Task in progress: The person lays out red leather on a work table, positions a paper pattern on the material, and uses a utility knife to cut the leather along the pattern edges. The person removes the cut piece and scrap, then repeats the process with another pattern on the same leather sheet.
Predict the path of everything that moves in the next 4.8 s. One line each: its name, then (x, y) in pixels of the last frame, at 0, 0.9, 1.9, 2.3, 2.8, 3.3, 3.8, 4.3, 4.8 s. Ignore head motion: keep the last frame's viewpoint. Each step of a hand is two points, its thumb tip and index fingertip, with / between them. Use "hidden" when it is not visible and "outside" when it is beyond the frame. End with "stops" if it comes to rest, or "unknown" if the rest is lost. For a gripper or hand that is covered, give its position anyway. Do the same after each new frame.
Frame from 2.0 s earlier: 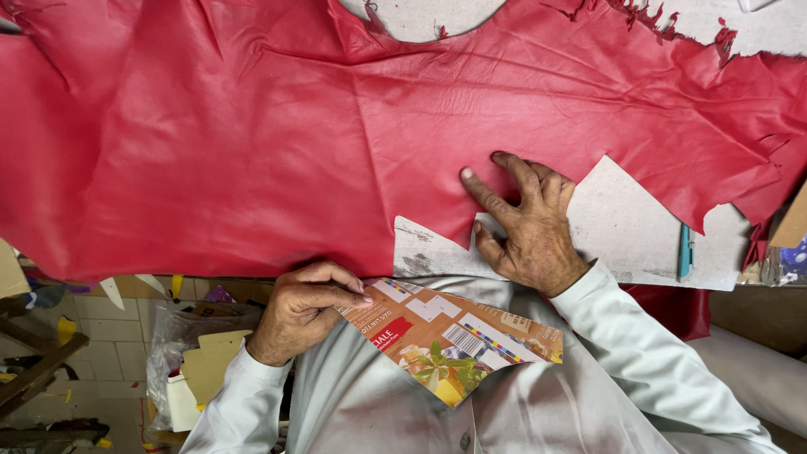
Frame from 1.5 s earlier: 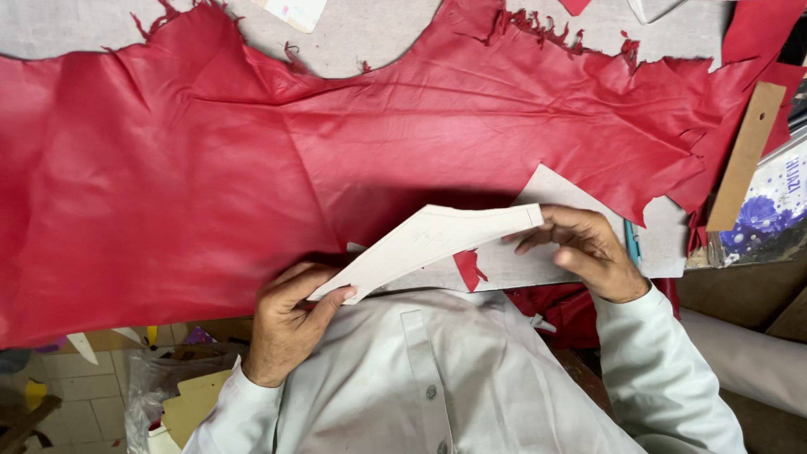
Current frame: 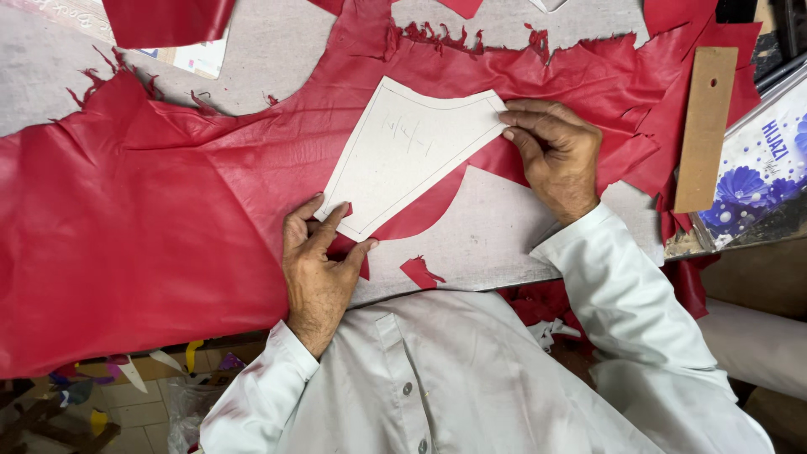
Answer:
white paper pattern with printed back: (406, 149) (414, 163) (431, 132) (423, 124) (420, 151) (429, 157) (432, 150) (421, 111) (414, 110)
large red leather sheet: (208, 208) (208, 208) (208, 208) (208, 208) (200, 215) (200, 215) (221, 207) (200, 191) (208, 197)
teal utility knife: (589, 230) (589, 230) (589, 230) (589, 230) (589, 230) (589, 230) (589, 230) (589, 230) (586, 203)
left hand: (374, 245)/(345, 205) (370, 237)/(351, 201) (405, 178)/(435, 155) (417, 168)/(470, 137) (367, 238)/(348, 204) (362, 235)/(342, 207) (369, 223)/(349, 194) (393, 181)/(410, 156) (397, 185)/(402, 131)
right hand: (507, 130)/(505, 116) (517, 123)/(515, 111) (503, 82)/(506, 44) (497, 56)/(517, 46) (487, 144)/(499, 112) (486, 139)/(501, 109) (582, 177)/(644, 150) (492, 206)/(502, 182) (546, 203)/(569, 177)

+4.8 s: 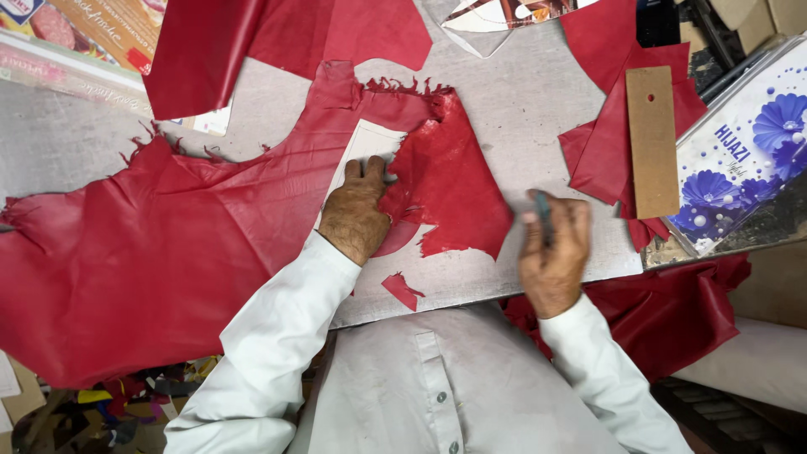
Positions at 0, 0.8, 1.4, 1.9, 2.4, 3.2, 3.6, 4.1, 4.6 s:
white paper pattern with printed back: (369, 145) (384, 165) (378, 162) stops
teal utility knife: (543, 214) (516, 92) (418, 74) (338, 59) (336, 176) (382, 72) (394, 119) (432, 135) (482, 103)
flat red leather piece: (376, 32) (376, 32) (350, 23) (320, 13) (320, 13) hidden hidden hidden hidden
left hand: (381, 213)/(381, 166) (382, 242)/(405, 193) (390, 242)/(409, 192) (448, 262)/(417, 188) (463, 289)/(431, 196) (456, 288)/(426, 195) (397, 206)/(407, 161) (392, 200)/(404, 162) (404, 188)/(435, 142)
right hand: (512, 219)/(527, 193) (490, 88)/(508, 56) unknown

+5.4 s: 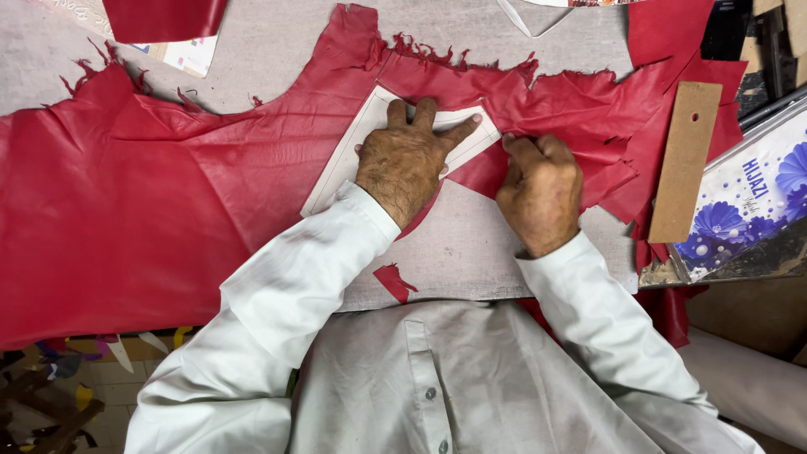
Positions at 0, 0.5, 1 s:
teal utility knife: (514, 141) (379, 246) (341, 230)
left hand: (439, 175)/(475, 117) (368, 140)/(403, 123) (397, 138)/(413, 121)
right hand: (518, 160)/(507, 132) (382, 250)/(367, 227) (336, 229)/(322, 215)

